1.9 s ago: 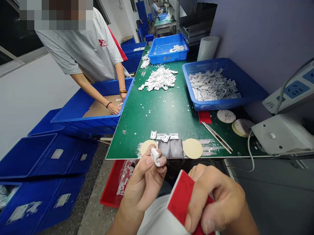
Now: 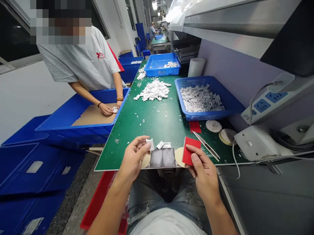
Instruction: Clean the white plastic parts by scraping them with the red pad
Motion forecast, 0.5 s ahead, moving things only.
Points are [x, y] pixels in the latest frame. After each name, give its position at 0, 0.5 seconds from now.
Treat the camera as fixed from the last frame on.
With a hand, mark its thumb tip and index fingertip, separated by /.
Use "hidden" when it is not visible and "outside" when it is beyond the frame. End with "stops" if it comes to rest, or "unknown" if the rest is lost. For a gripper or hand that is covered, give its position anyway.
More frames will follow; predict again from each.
red scraping pad: [191, 151] [160, 152]
small white plastic part: [151, 144] [150, 166]
left hand: [150, 142]/[150, 137] [149, 161]/[154, 158]
right hand: [192, 154]/[186, 149] [164, 156]/[157, 148]

